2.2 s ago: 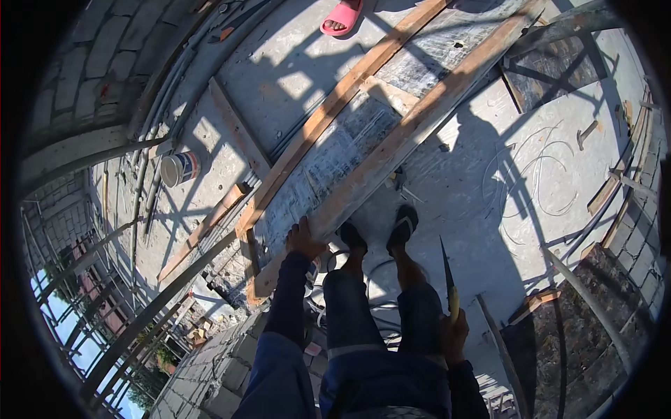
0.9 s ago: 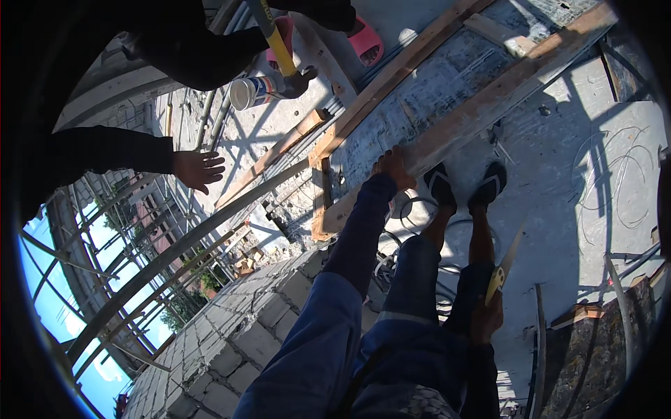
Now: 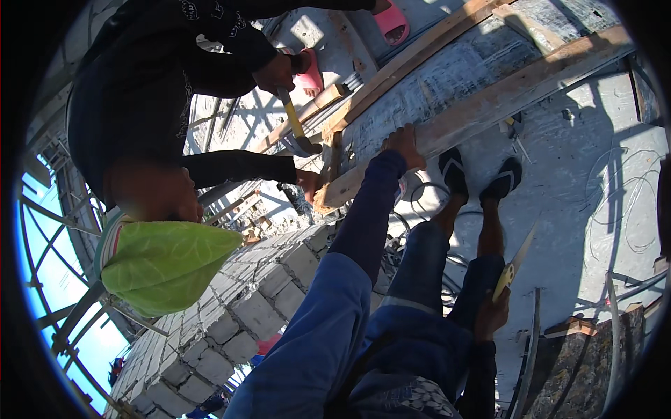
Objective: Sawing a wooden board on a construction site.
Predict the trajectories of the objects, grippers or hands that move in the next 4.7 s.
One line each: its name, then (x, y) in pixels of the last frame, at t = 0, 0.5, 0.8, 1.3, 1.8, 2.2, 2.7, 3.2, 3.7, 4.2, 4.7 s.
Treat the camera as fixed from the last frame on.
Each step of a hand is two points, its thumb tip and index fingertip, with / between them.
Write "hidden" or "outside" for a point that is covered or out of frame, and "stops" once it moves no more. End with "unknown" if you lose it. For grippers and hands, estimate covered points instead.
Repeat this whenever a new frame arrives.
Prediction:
handsaw with yellow handle: (514, 266) (520, 257) (518, 259) (516, 261) (517, 262) (515, 264) (519, 264) (512, 265) (519, 267) (522, 267) (528, 263)
plywood board with timber edge: (472, 89) (477, 81) (479, 77) (486, 77) (486, 79) (491, 79) (499, 64) (487, 62) (490, 68) (491, 67) (486, 64)
left hand: (423, 166)/(409, 130) (422, 164)/(406, 129) (421, 164)/(403, 129) (416, 168)/(401, 130) (426, 171)/(410, 137) (426, 172)/(413, 136) (416, 147)/(398, 113) (412, 150)/(399, 121) (426, 156)/(411, 122) (427, 152)/(413, 124) (429, 151)/(417, 124)

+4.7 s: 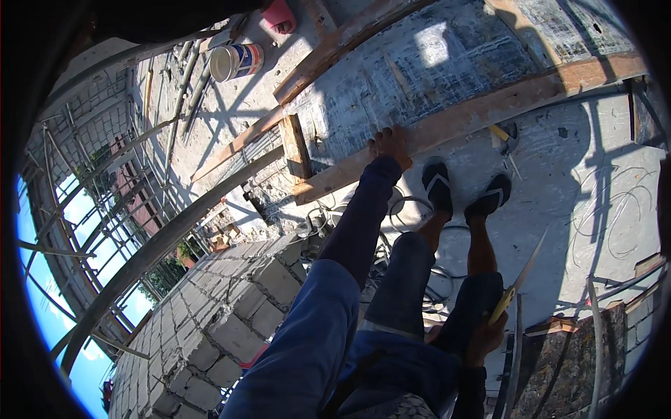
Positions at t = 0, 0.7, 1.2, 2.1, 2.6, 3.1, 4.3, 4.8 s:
handsaw with yellow handle: (517, 285) (518, 283) (568, 278) (565, 101) (574, 109) (612, 207) (603, 197) (600, 118)
plywood board with timber edge: (477, 65) (477, 63) (495, 61) (514, 42) (504, 28) (517, 44) (540, 57) (530, 44)
left hand: (408, 161)/(395, 129) (409, 163)/(399, 130) (420, 160)/(409, 127) (400, 134)/(387, 99) (384, 126)/(371, 91) (403, 144)/(377, 106) (389, 156)/(361, 120) (402, 155)/(377, 124)
right hand: (487, 311)/(500, 308) (490, 309)/(500, 308) (541, 292)/(543, 289) (569, 99)/(557, 88) (576, 104)/(565, 87) (612, 201)/(610, 184) (572, 178)/(582, 154) (549, 121)/(552, 92)

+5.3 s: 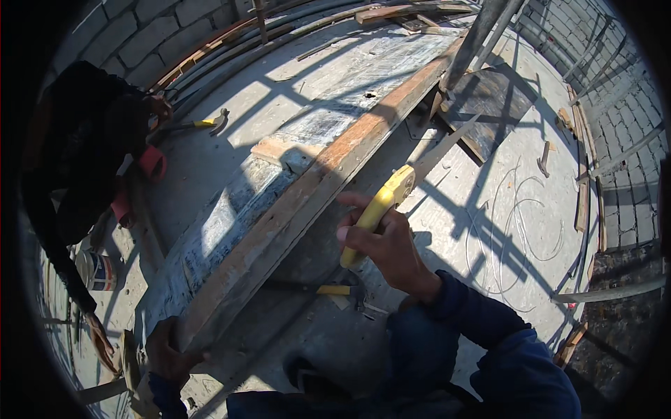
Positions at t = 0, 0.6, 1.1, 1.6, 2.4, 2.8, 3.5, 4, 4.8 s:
handsaw with yellow handle: (411, 178) (408, 175) (413, 189) (420, 216) (425, 198) (414, 197) (408, 188) (404, 188) (410, 183)
plywood board with timber edge: (304, 173) (281, 184) (273, 208) (232, 223) (137, 214) stops
left hand: (210, 355)/(177, 323) (240, 341)/(204, 321) (217, 338)/(182, 307) (142, 297)/(117, 266) (213, 267)/(200, 263) (214, 260)/(203, 259) (220, 251)/(220, 261) (212, 244)/(212, 251) (161, 280)/(152, 310)
right hand: (345, 231)/(343, 199) (355, 243)/(346, 208) (370, 245)/(361, 214) (381, 255)/(369, 221) (376, 236)/(369, 203) (373, 232)/(368, 200) (364, 234)/(360, 201) (365, 233)/(362, 198) (373, 223)/(370, 194)

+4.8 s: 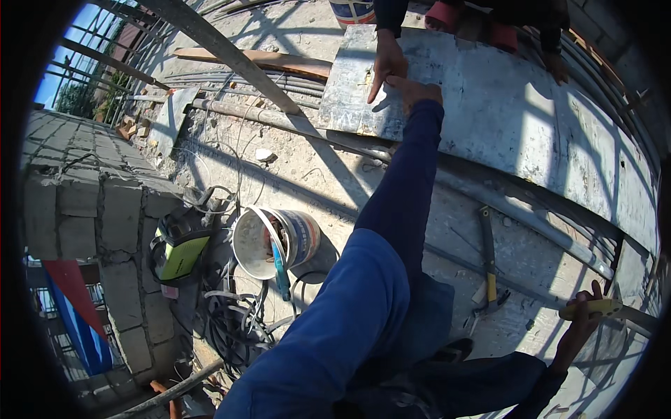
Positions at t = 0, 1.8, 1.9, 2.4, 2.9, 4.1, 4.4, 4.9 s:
handsaw with yellow handle: (610, 309) (634, 260) (631, 241) (626, 243) (552, 198) (532, 165) (524, 167) (528, 189)
plywood board with timber edge: (503, 115) (496, 154) (483, 143) (492, 175) (477, 151) (447, 126) (459, 114) (465, 116)
left hand: (433, 87)/(385, 80) (297, 153)/(282, 155) (300, 149)/(284, 159) (320, 35)/(307, 52) (335, 36)/(332, 38) outside outside outside
right hand: (582, 295)/(591, 282) (620, 255)/(620, 237) (614, 237)/(613, 219) (597, 237)/(591, 242) (510, 196)/(511, 209) (502, 147)/(505, 147) (500, 146)/(505, 144) (507, 163)/(515, 164)

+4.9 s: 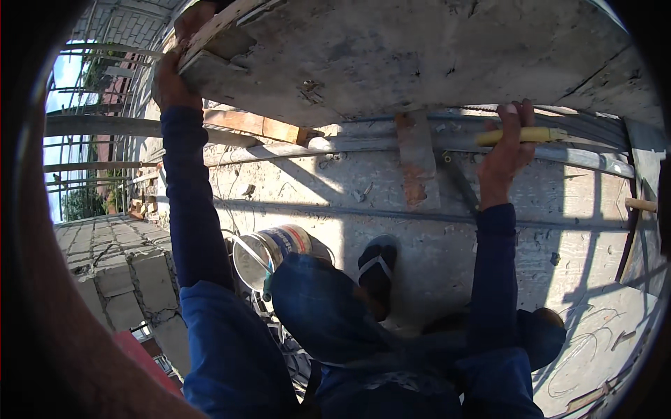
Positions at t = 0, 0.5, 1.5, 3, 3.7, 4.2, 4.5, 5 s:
handsaw with yellow handle: (547, 135) (566, 122) (529, 132) (304, 119) (277, 121) (285, 125) (300, 161) (299, 176)
plywood board with timber edge: (440, 58) (383, 70) (399, 21) (454, 25) (488, 35) (483, 39) (472, 37) (476, 41)
left hand: (173, 53)/(184, 44) (181, 54)/(193, 40) (204, 61)/(214, 51) (249, 32)/(243, 24) (254, 33)/(247, 25) (256, 30)/(248, 24) (255, 26)/(248, 20) (254, 23)/(247, 13)
right hand: (510, 110)/(522, 102) (530, 91)/(537, 71) (412, 241)/(424, 241) (294, 243)/(343, 208) (282, 231)/(332, 186) (295, 237)/(325, 211) (302, 260)/(331, 238) (298, 259)/(326, 236)

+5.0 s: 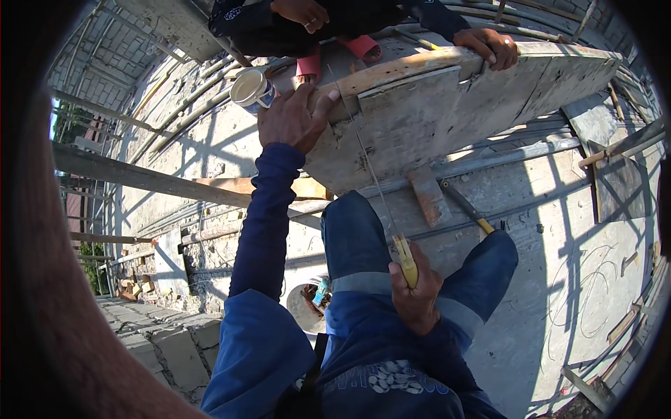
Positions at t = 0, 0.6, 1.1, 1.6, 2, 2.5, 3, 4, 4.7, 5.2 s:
handsaw with yellow handle: (382, 199) (375, 164) (382, 184) (378, 165) (364, 122) (376, 162) (374, 153) (389, 184) (372, 131) (361, 109)
left hand: (333, 90)/(307, 82) (336, 96)/(309, 90) (336, 97)/(308, 91) (337, 96)/(309, 89) (340, 96)/(309, 89) (333, 90)/(307, 83) (325, 90)/(311, 100) (315, 92)/(307, 95) stops
right hand: (393, 260)/(410, 235) (388, 236)/(407, 211) (395, 242)/(411, 220) (390, 230)/(405, 205) (379, 193)/(392, 172) (391, 234)/(406, 210) (390, 216)/(401, 197) (400, 249)/(412, 236) (396, 210)/(413, 194) (382, 182)/(399, 170)

